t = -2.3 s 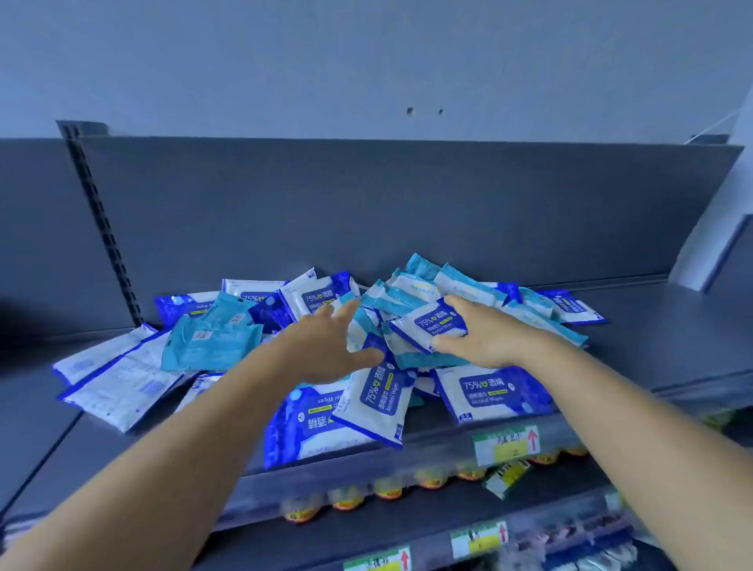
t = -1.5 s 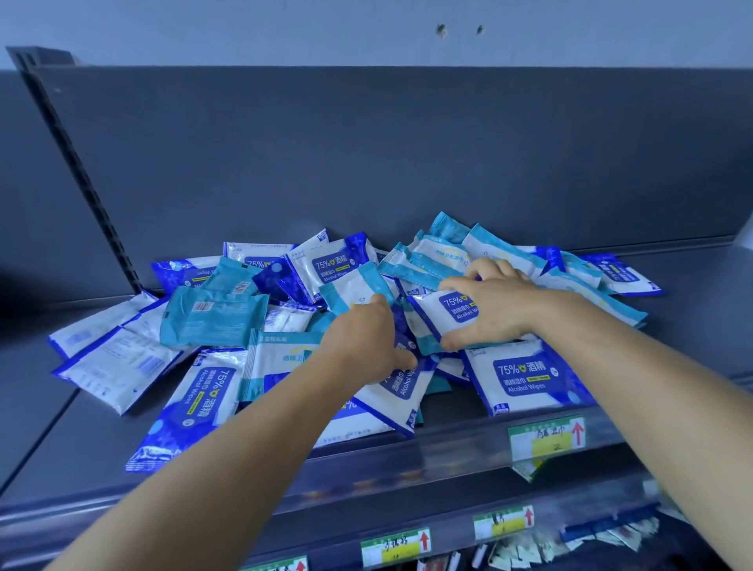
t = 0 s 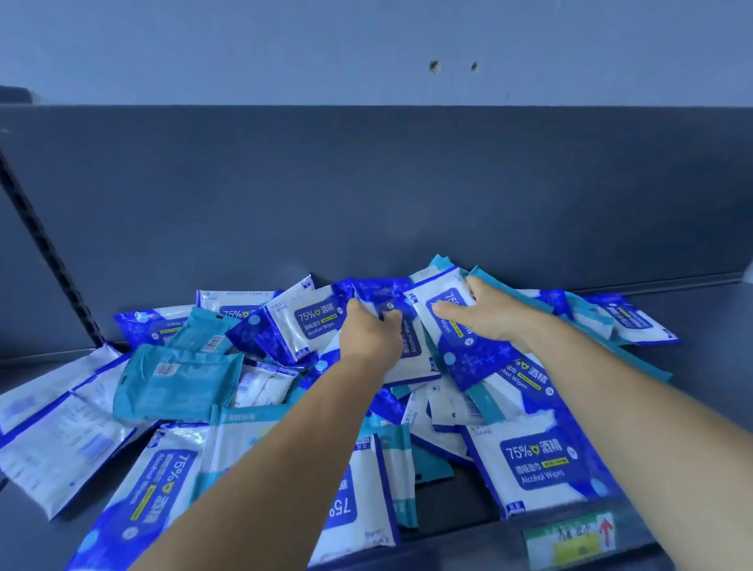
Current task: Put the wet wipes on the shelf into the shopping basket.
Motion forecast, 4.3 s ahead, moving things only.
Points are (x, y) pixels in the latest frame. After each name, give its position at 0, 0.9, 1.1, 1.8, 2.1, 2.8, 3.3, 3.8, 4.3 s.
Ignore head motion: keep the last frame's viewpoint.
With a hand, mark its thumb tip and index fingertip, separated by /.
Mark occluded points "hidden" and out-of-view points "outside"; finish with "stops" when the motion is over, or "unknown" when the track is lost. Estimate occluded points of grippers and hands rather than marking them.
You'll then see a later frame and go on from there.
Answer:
bunch of blue and teal wipe packs: (388, 330) (418, 265) (463, 251) hidden hidden outside outside outside outside
bunch of blue-white and teal wipe packs: (456, 324) (500, 286) (566, 290) hidden hidden hidden outside hidden hidden
left hand: (390, 306)/(378, 314) (437, 259)/(430, 246) (487, 245)/(481, 223) unknown
right hand: (429, 303)/(448, 302) (467, 267)/(488, 239) (520, 261)/(551, 226) unknown

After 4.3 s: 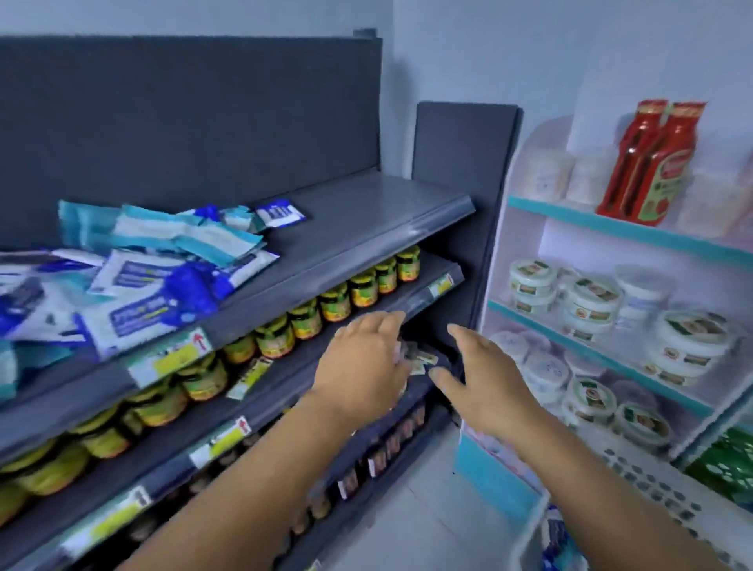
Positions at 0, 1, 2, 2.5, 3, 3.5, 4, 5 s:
bunch of blue alcohol wipe packs: hidden (147, 307) (106, 214) (165, 234) (166, 227) (162, 204) (204, 201) outside
bunch of teal and blue wipe packs: (218, 241) (218, 241) (206, 190) (224, 216) (223, 212) (237, 188) (310, 177) outside
left hand: (413, 351)/(405, 302) (165, 302)/(135, 236) (114, 195)/(91, 212) (172, 216)/(144, 221) (177, 210)/(152, 208) (179, 194)/(153, 194) (233, 184)/(207, 180) outside/(751, 531)
right hand: (431, 362)/(447, 317) (191, 243)/(217, 217) (192, 196)/(205, 193) (206, 212)/(222, 209) (206, 206)/(213, 193) (215, 185)/(224, 169) (282, 178)/(297, 148) outside

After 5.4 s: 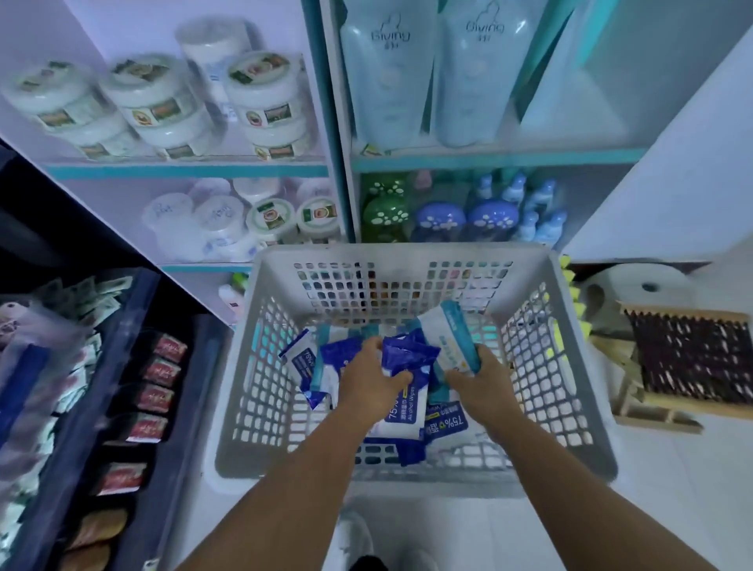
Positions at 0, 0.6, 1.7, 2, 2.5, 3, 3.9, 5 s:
bunch of teal and blue wipe packs: (449, 371) (436, 384) hidden hidden hidden hidden hidden hidden
left hand: (412, 371)/(392, 347) (399, 373)/(380, 337) unknown
right hand: (446, 372)/(455, 355) (434, 384)/(455, 344) unknown

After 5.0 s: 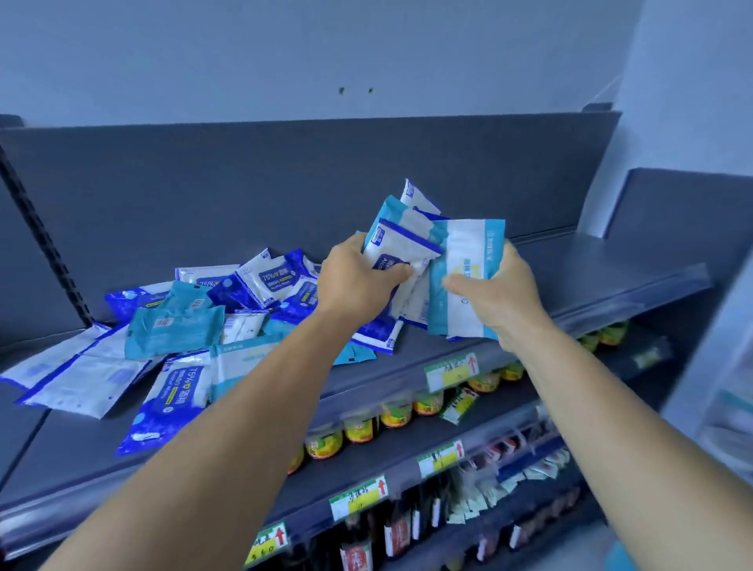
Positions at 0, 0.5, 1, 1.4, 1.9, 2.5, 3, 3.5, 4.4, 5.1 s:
bunch of white, blue and teal wipe packs: (398, 265) outside outside outside outside outside outside hidden hidden hidden
bunch of teal-white wipe packs: (467, 278) outside hidden outside outside outside outside hidden hidden hidden
left hand: (411, 265)/(394, 258) outside outside outside outside outside outside (586, 407)/(565, 346) (414, 260)/(406, 229) (387, 258)/(395, 241)
right hand: (444, 280)/(466, 250) outside unknown

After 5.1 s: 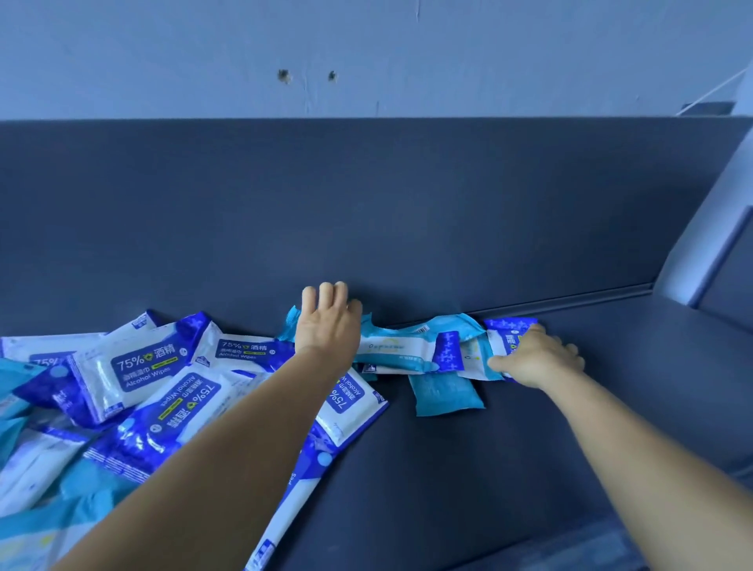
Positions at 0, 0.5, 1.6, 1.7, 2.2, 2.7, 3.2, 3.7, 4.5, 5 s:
bunch of teal-white and blue wipe packs: (341, 336) (367, 359) (369, 379) (371, 379) (373, 356) (410, 373) hidden hidden hidden hidden
bunch of shiny blue and teal wipe packs: (512, 341) (459, 312) (443, 370) (446, 373) (454, 351) (526, 375) hidden hidden hidden hidden
left hand: (331, 333)/(349, 305) (343, 351)/(376, 339) (375, 381)/(313, 332) (376, 379)/(328, 340) (375, 359)/(367, 340) (428, 373)/(410, 347) unknown
right hand: (498, 361)/(538, 335) (477, 313)/(479, 306) (422, 366)/(448, 347) (416, 376)/(442, 367) (431, 358)/(440, 334) (489, 369)/(519, 333) unknown

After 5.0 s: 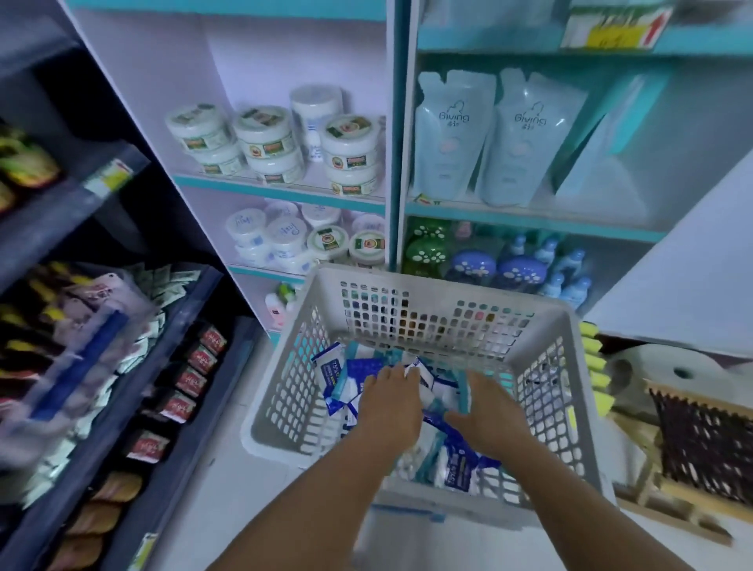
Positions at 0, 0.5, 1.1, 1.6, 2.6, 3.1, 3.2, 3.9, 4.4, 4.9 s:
left hand: (410, 406)/(411, 358) (199, 441)/(180, 372) unknown
right hand: (443, 411)/(461, 376) (247, 435)/(274, 354) unknown

